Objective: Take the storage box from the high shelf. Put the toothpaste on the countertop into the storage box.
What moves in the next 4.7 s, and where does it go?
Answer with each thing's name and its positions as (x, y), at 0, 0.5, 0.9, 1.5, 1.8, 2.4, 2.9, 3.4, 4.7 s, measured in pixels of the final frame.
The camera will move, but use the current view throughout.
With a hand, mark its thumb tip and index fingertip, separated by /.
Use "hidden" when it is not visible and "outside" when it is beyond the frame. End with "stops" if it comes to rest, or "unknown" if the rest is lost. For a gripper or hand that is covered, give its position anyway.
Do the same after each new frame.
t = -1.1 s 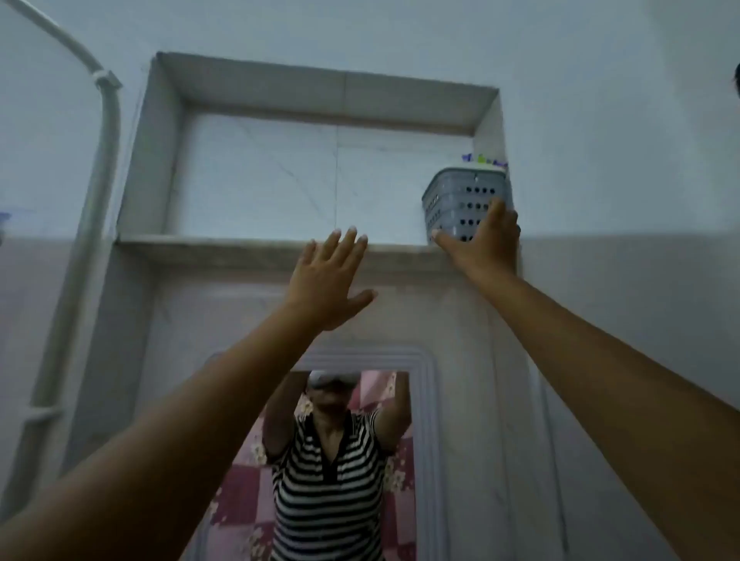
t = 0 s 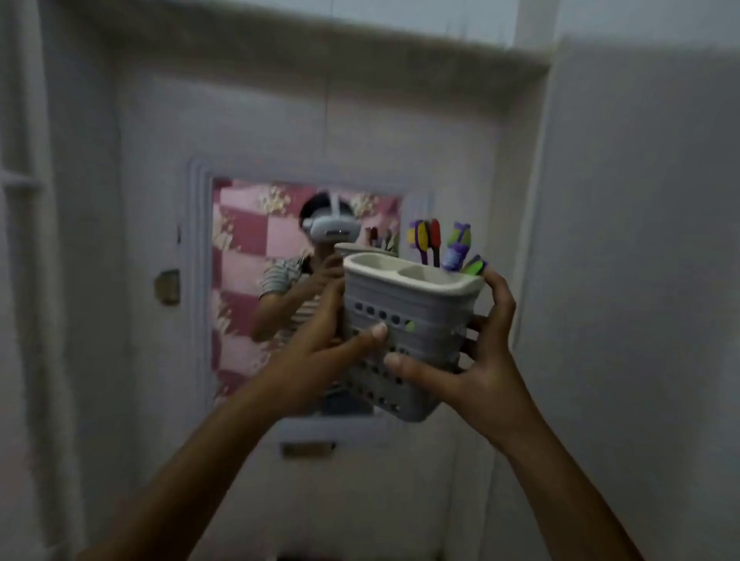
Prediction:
gray perforated storage box with toothbrushes: (409, 333) outside outside outside outside outside outside outside outside
large red toothpaste tube: hidden outside outside (271, 509) (365, 555) outside outside outside outside
red and blue toothpaste tube: hidden (301, 541) (301, 541) (301, 541) (301, 541) (320, 559) (314, 494) outside outside
slim red toothpaste tube: hidden outside outside outside outside outside outside hidden (329, 535)
left hand: (383, 328)/(373, 273) outside outside (276, 510)/(273, 505) (366, 557)/(361, 550) outside (318, 514)/(316, 491) outside (329, 540)/(330, 518)
right hand: (401, 373)/(470, 264) outside outside outside outside outside outside outside outside

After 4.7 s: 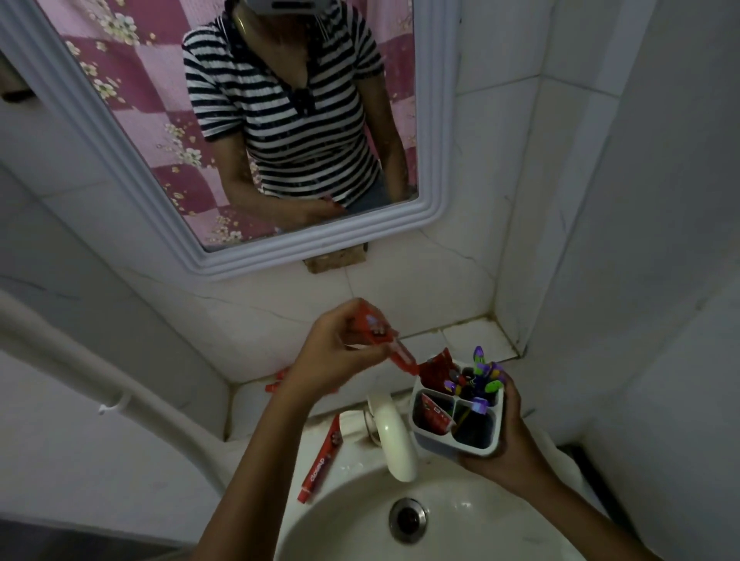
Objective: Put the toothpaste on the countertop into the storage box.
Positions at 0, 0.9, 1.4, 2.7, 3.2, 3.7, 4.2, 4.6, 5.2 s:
red toothpaste tube with white lettering: (321, 459) (321, 459) (309, 437) hidden hidden hidden hidden hidden hidden
slim red toothpaste tube: (277, 389) (277, 389) (277, 389) (303, 385) (325, 337) (414, 369) (428, 364) (428, 363) hidden
slim red toothpaste tube: (284, 374) (284, 374) (284, 374) (284, 374) (284, 374) (284, 374) (284, 374) (319, 379) (570, 418)
left hand: (389, 347)/(384, 327) (359, 355)/(363, 351) (324, 413)/(314, 406) (304, 397)/(312, 375) (344, 341)/(334, 325) (423, 378)/(405, 367) (394, 359)/(386, 360) (317, 387)/(312, 372) (467, 384)/(457, 364)
right hand: (451, 463)/(482, 370) (457, 461)/(482, 372) (456, 464)/(483, 370) (455, 458)/(482, 368) (453, 463)/(477, 365) (452, 460)/(477, 364) (456, 456)/(474, 369) (455, 454)/(483, 366) (457, 456)/(459, 380)

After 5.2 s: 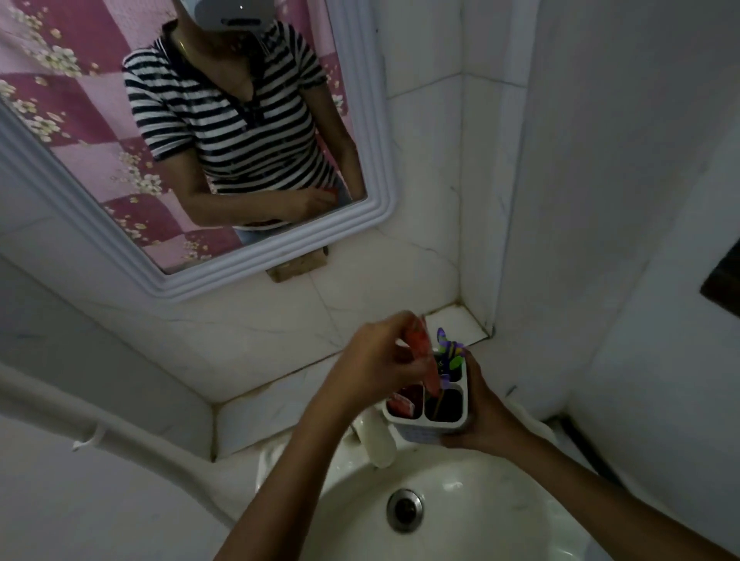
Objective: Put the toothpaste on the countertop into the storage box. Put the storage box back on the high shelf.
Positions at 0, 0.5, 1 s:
gray perforated storage box with toothbrushes: (430, 401) (430, 388) outside
red and blue toothpaste tube: (401, 404) (398, 389) hidden
slim red toothpaste tube: (424, 356) (490, 420) hidden
left hand: (431, 366)/(420, 348) (380, 344)/(373, 335) unknown
right hand: (439, 439)/(431, 366) (433, 418)/(456, 345) outside

